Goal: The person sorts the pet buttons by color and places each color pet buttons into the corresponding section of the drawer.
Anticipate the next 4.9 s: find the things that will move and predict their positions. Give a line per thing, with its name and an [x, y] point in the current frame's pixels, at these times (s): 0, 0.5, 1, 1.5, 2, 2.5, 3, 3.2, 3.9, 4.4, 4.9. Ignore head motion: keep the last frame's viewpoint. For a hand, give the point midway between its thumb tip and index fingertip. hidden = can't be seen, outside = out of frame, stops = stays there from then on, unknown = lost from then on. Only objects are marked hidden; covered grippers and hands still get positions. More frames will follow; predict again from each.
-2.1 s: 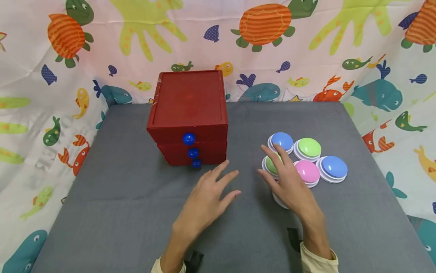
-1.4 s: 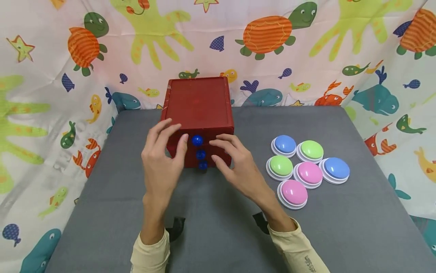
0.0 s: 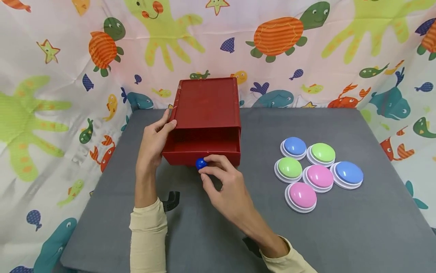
red top drawer with blue knob: [202, 156] [201, 166] stops
blue pet button: [294, 147] [294, 147] [294, 147] [294, 147] [294, 147] [294, 147] [293, 147] [292, 148] [290, 146] [288, 138] [259, 122]
right hand: [201, 174] [203, 185] [199, 189] [199, 191] [227, 175] [284, 140] [294, 149] [292, 149] [289, 147] [283, 137] [254, 122]

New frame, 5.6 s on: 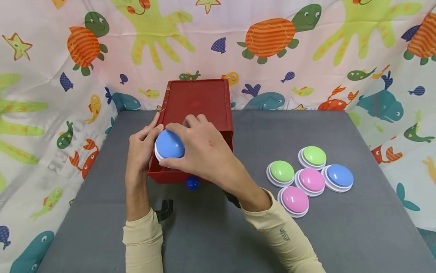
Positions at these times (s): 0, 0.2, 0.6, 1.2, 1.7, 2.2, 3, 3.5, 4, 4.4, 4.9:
blue pet button: [170, 147] [170, 150] [171, 159] [176, 161] stops
blue pet button: [339, 177] [339, 177] [339, 177] [339, 177] [339, 177] [339, 177] [341, 173] [342, 163] [302, 144] [261, 137] [213, 149]
right hand: [168, 146] [167, 149] [167, 158] [172, 154] [250, 137] [330, 167] [335, 172] [338, 162] [294, 143] [254, 137] [208, 151]

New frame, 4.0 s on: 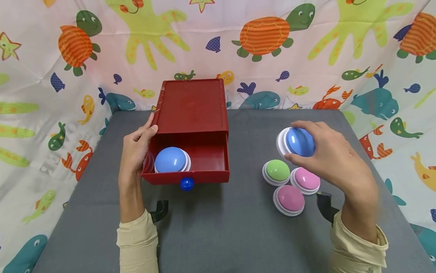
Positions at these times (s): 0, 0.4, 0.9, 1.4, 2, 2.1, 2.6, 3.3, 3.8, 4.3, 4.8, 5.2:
red top drawer with blue knob: [186, 175] [186, 175] [186, 175] [186, 175] [186, 175] [186, 175] [186, 175] [187, 171] [191, 141] stops
blue pet button: [296, 143] [255, 137] [207, 149] [206, 157] [206, 161] [206, 161] [205, 160] [209, 154] hidden hidden hidden hidden
right hand: [289, 142] [249, 137] [203, 151] [198, 157] [205, 163] [208, 163] [199, 153] [179, 185] [186, 149] [188, 157] [196, 164] [192, 166]

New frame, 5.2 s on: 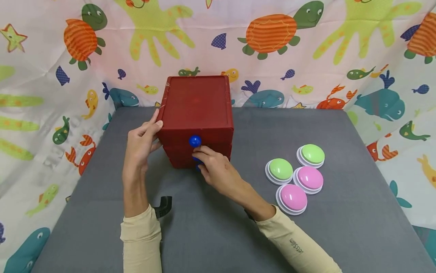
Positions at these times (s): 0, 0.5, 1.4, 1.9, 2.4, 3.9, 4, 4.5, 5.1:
red middle drawer with blue knob: [198, 153] [197, 169] [194, 184] stops
green pet button: [279, 171] [279, 171] [279, 171] [279, 171] [278, 170] [276, 162] [275, 161] [239, 157] [205, 164]
right hand: [196, 162] [193, 182] [190, 199] [239, 167] [271, 163] [271, 159] [270, 159] [239, 155] [203, 164]

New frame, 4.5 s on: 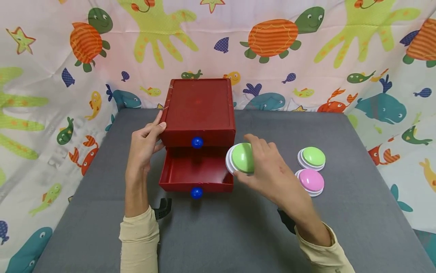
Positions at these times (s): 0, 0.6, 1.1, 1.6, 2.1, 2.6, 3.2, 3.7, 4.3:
green pet button: [241, 159] [207, 165] [192, 169] [182, 172] stops
right hand: [241, 156] [205, 166] [193, 170] [184, 171] [190, 167] [212, 165] [256, 151] [296, 144] [302, 157]

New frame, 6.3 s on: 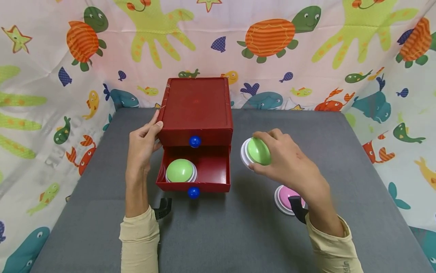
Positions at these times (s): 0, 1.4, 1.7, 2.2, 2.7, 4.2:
red middle drawer with blue knob: [193, 185] [193, 185] [193, 185] [193, 185] [194, 186] [197, 153]
green pet button: [256, 152] [210, 171] [210, 172] [211, 171] [214, 171] hidden
right hand: [252, 153] [209, 173] [211, 176] [203, 166] [187, 201] [195, 159]

